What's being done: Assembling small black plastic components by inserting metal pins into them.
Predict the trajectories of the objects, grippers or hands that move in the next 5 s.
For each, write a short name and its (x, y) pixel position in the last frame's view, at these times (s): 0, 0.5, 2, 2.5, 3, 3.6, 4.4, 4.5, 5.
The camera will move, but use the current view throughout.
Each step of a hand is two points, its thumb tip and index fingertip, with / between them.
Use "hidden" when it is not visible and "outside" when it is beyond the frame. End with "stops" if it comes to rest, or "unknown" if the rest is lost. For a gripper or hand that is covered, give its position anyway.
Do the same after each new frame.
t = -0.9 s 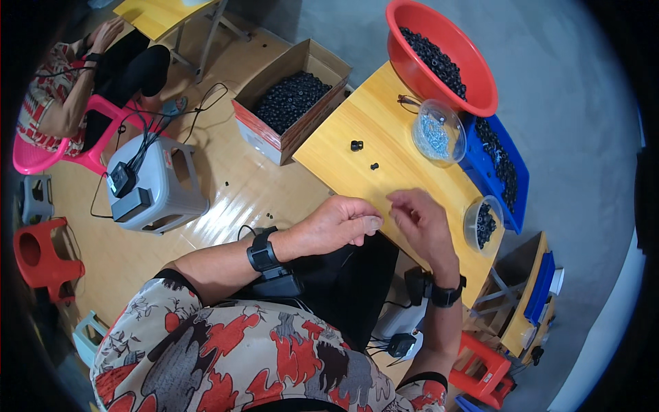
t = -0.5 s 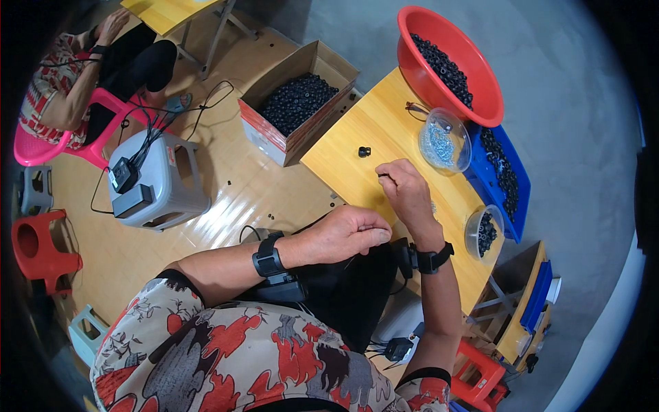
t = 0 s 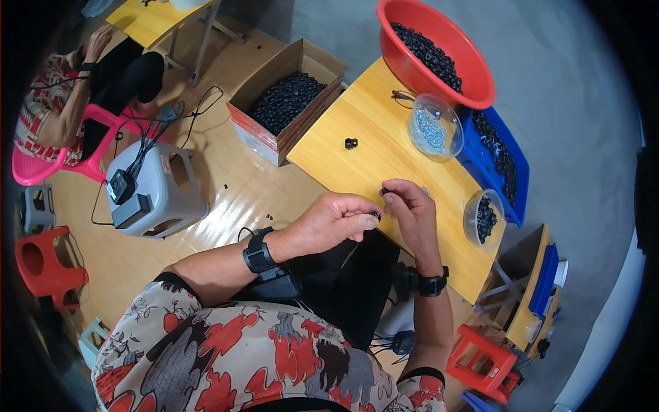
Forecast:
small black plastic insert: (383, 192) (387, 212) (381, 227) hidden hidden hidden hidden hidden hidden
round black plastic housing: (376, 215) (371, 216) (374, 226) hidden hidden (374, 233) (378, 234) (378, 234) (381, 243)
left hand: (372, 221)/(380, 216) (369, 220)/(377, 213) (373, 229)/(379, 223) (375, 233)/(381, 232) (375, 227)/(380, 232) (373, 220)/(380, 228) (374, 239)/(379, 241) (374, 238)/(379, 241) (377, 249)/(380, 252)
right hand: (387, 196)/(386, 187) (388, 216)/(385, 205) (387, 228)/(385, 218) (384, 232)/(382, 225) (381, 228)/(379, 219) (362, 241)/(387, 223) (362, 245)/(391, 234) (362, 245)/(391, 233) (365, 251)/(389, 232)

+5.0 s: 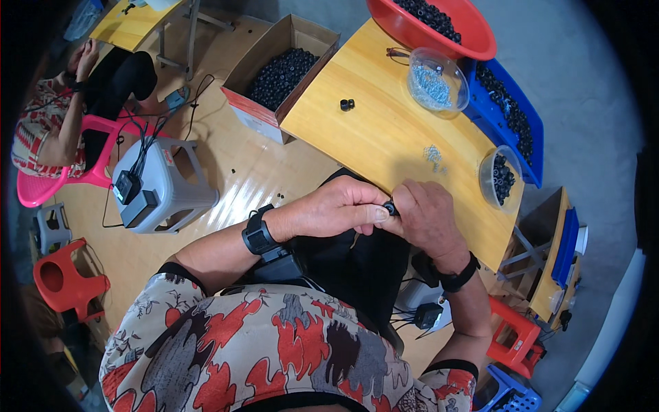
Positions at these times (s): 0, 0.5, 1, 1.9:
round black plastic housing: (390, 208) (391, 213) (391, 209) (466, 183)
right hand: (374, 218)/(398, 196) (379, 224)/(402, 206) (381, 220)/(404, 211) (454, 181)/(464, 179)

